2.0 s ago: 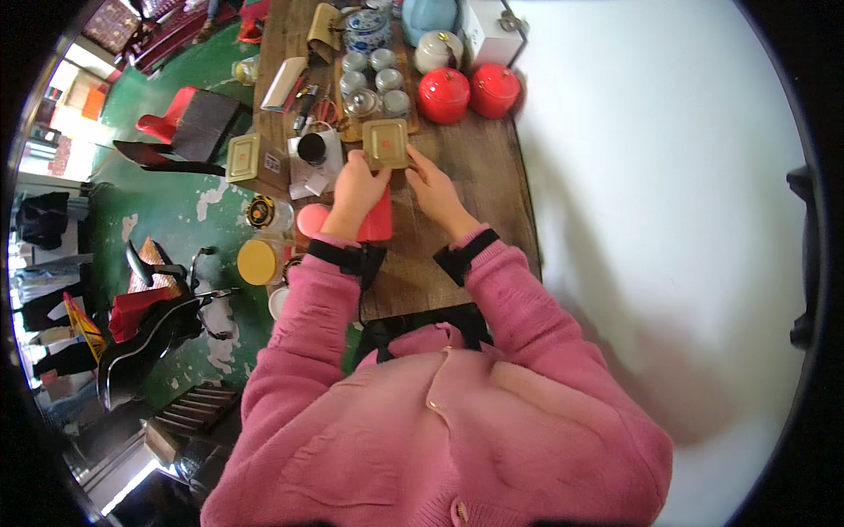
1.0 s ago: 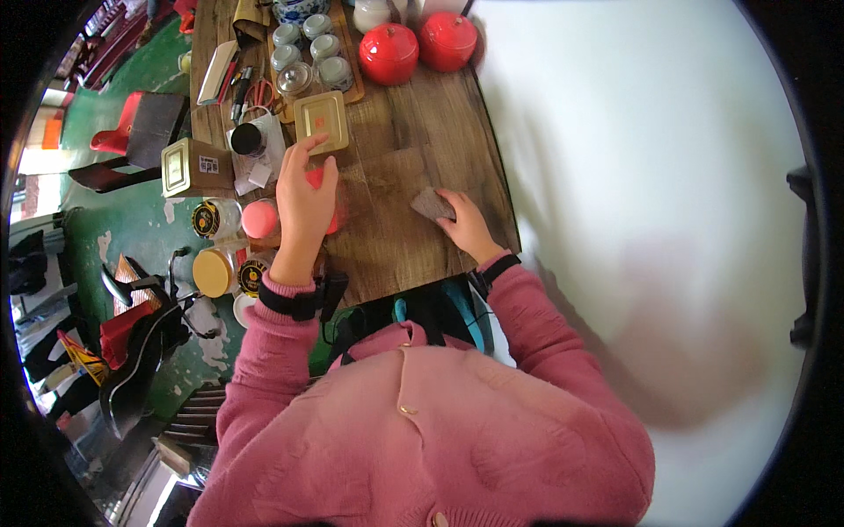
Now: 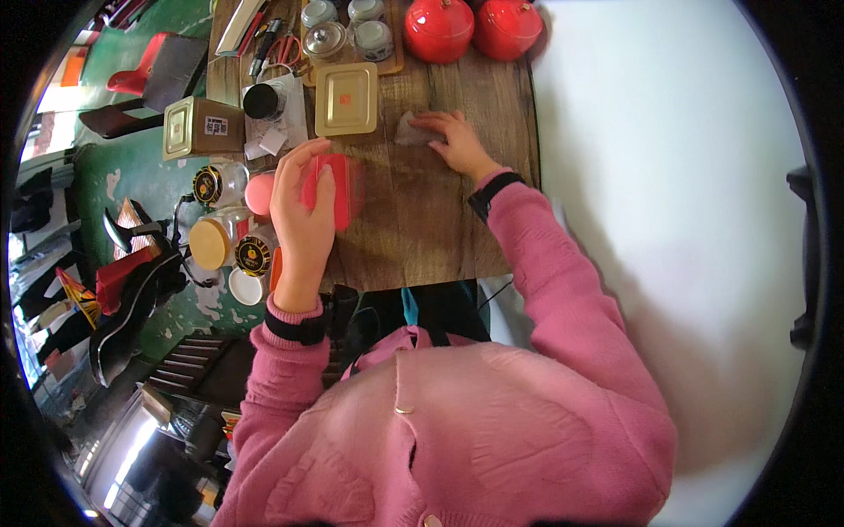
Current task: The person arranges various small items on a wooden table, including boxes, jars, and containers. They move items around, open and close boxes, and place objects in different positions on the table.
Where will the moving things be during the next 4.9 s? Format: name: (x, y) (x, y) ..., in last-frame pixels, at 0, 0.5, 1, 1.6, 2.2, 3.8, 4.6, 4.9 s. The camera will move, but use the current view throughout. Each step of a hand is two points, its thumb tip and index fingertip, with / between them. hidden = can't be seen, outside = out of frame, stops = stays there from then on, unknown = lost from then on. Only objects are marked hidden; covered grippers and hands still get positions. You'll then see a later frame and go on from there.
grey wiping cloth: (415, 129) (422, 195) (427, 204) (452, 210) (500, 169) (491, 74) (515, 198) (498, 248)
left hand: (325, 171)/(323, 148) (350, 188)/(301, 145) (343, 219)/(308, 138) (421, 241)/(422, 210) (515, 183)/(500, 160) (493, 83)/(498, 63) (506, 204)/(525, 193) (481, 250)/(503, 238)
right hand: (434, 144)/(413, 122) (439, 215)/(421, 194) (443, 226)/(427, 204) (455, 226)/(467, 195) (512, 189)/(531, 168) (524, 199)/(523, 188) (528, 227)/(529, 214) (502, 259)/(511, 234)

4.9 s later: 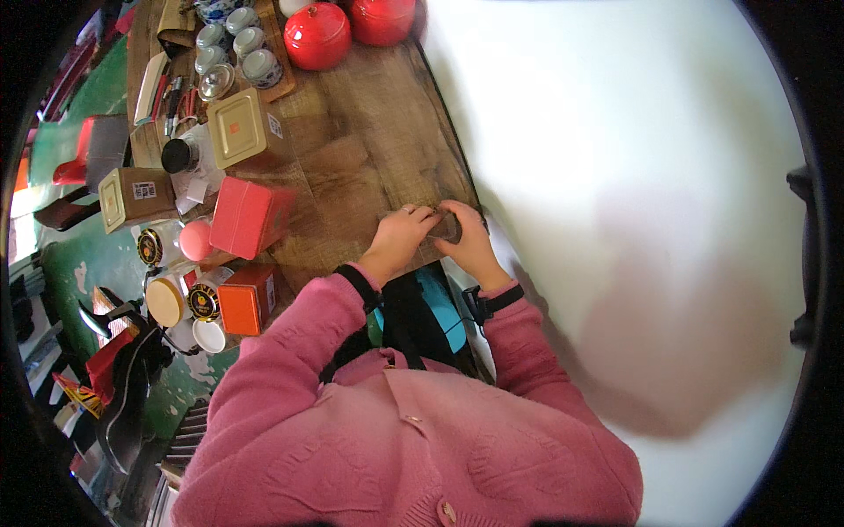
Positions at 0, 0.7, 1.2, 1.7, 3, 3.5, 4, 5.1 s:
gold rectangular tea tin: (245, 129) (245, 129) (245, 129) (245, 129) (245, 129) (249, 127) (266, 106) (423, 35)
grey wiping cloth: (443, 225) (373, 192) (413, 219) (464, 207) (346, 261) stops
left hand: (419, 232)/(438, 212) (365, 230)/(374, 206) (400, 243)/(413, 222) (457, 229)/(470, 212) (243, 252)/(235, 224) (232, 160)/(208, 156) (248, 134)/(240, 122) (412, 63)/(403, 33)
right hand: (443, 234)/(444, 205) (403, 207)/(384, 198) (442, 237)/(430, 220) (504, 235)/(500, 216) (332, 215)/(308, 190) (259, 172)/(255, 116) (278, 142)/(282, 83) (447, 45)/(455, 25)

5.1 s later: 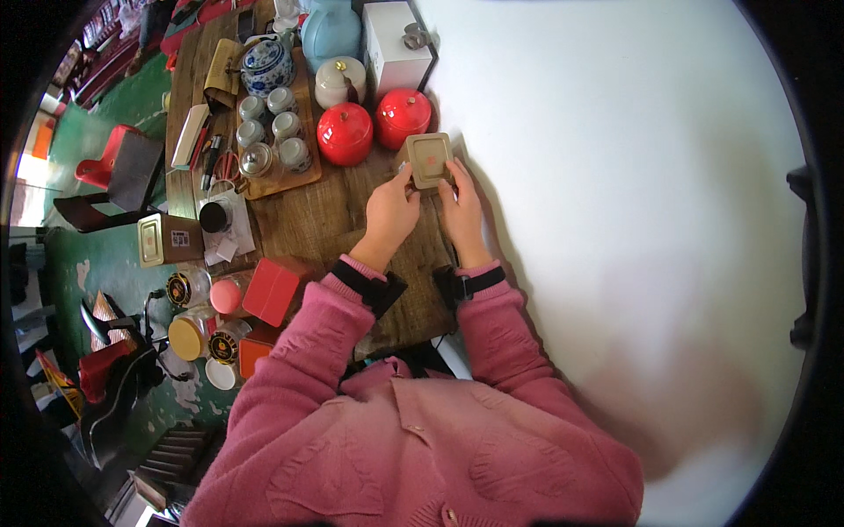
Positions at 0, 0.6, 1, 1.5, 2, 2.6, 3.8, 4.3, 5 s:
red rectangular tea tin: (278, 290) (278, 290) (278, 290) (278, 290) (278, 290) (274, 294) (400, 239) (424, 224) (430, 214)
left hand: (414, 193)/(410, 164) (418, 190)/(410, 161) (417, 194)/(411, 165) (402, 209)/(386, 176) (274, 276)/(257, 250) (256, 312)/(242, 294) (383, 276)/(381, 249) (413, 263)/(415, 235) (426, 246)/(416, 232)
right hand: (442, 181)/(451, 161) (440, 181)/(449, 158) (435, 183)/(435, 156) (429, 192)/(432, 160) (332, 286)/(331, 247) (277, 341)/(265, 285) (402, 277)/(394, 226) (438, 252)/(426, 209) (451, 256)/(455, 226)

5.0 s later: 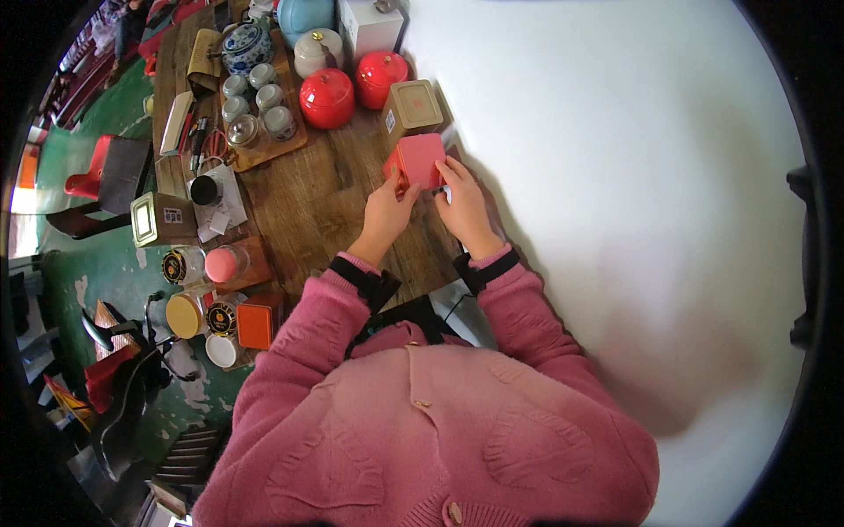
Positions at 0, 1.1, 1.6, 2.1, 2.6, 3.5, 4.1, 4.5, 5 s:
gold rectangular tea tin: (162, 220) (162, 220) (162, 220) (158, 212) (168, 202) (139, 195) (290, 181) (350, 205) (363, 162)
red rectangular tea tin: (417, 161) (423, 155) (442, 157) stops
left hand: (415, 186)/(404, 176) (424, 181)/(407, 172) (301, 206)/(280, 192) (154, 255)/(134, 249) (162, 236)/(125, 233) (132, 239)/(89, 229) (259, 250)/(243, 177) (329, 245)/(337, 185) (364, 213)/(319, 168)
right hand: (441, 194)/(441, 162) (445, 186)/(447, 157) (368, 196)/(358, 165) (268, 252)/(250, 228) (271, 240)/(257, 215) (285, 235)/(271, 207) (327, 238)/(319, 167) (363, 251)/(354, 185) (360, 198)/(378, 153)

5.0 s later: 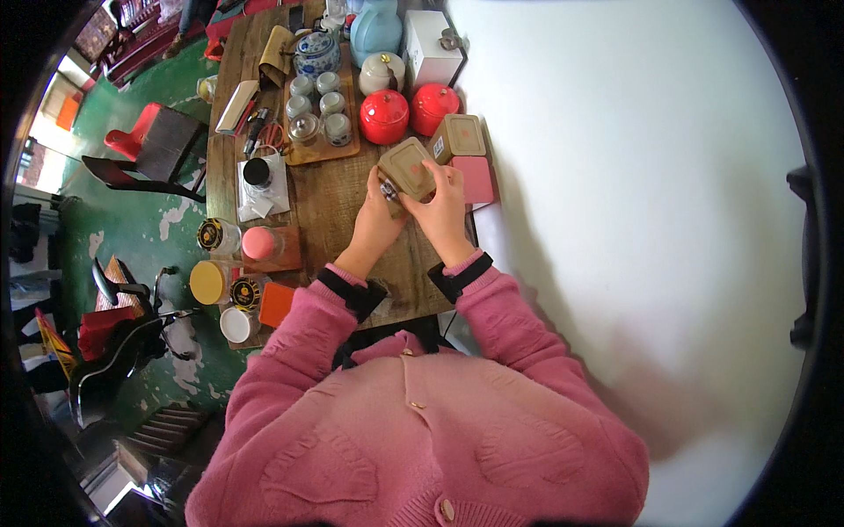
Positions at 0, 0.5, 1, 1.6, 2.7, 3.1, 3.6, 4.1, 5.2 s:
gold rectangular tea tin: (407, 173) (414, 155) (421, 141) stops
small orange tin: (278, 304) (278, 304) (278, 304) (278, 304) (278, 304) (278, 304) (285, 304) (292, 302) (396, 207)
left hand: (405, 212)/(374, 165) (405, 182)/(384, 138) (410, 165)/(395, 122) (415, 162)/(399, 119) (409, 199)/(402, 159) (330, 262)/(316, 225) (277, 331)/(252, 309) (292, 332)/(258, 309) (402, 227)/(370, 201)
right hand: (406, 196)/(429, 160) (412, 177)/(427, 144) (415, 156)/(426, 128) (426, 148)/(426, 128) (415, 158)/(422, 133) (338, 232)/(334, 199) (294, 308)/(286, 285) (293, 316)/(291, 293) (400, 216)/(413, 186)

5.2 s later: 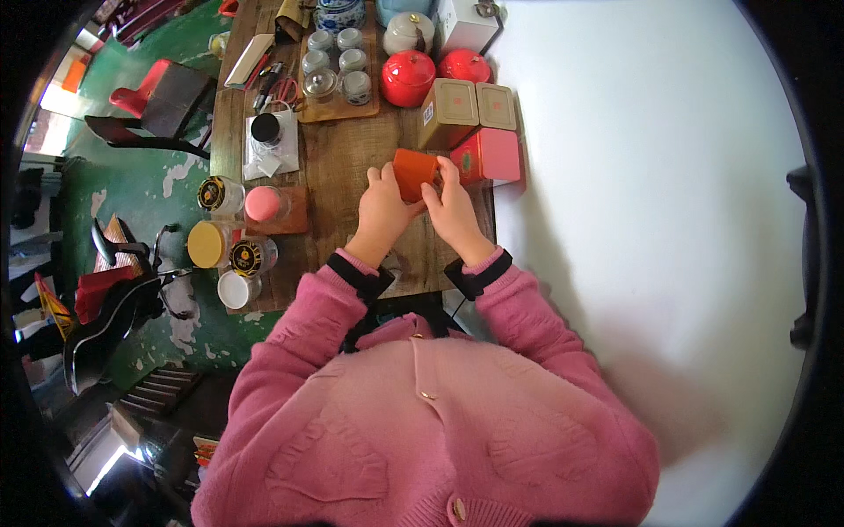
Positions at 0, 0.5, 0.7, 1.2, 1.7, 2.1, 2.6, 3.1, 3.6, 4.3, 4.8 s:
small orange tin: (415, 175) (436, 165) (438, 163) (441, 160) (443, 159) (444, 157) (447, 161) (451, 183) stops
left hand: (422, 198)/(389, 166) (428, 190)/(415, 154) (429, 188)/(417, 151) (428, 183)/(421, 150) (427, 182)/(421, 152) (428, 180)/(423, 152) (420, 196)/(419, 183) (362, 279)/(360, 270) (256, 371)/(250, 366) (250, 384)/(244, 387) (215, 405)/(213, 408)
right hand: (421, 186)/(438, 155) (437, 175)/(460, 144) (438, 173)/(460, 143) (437, 180)/(448, 156) (434, 180)/(445, 159) unknown

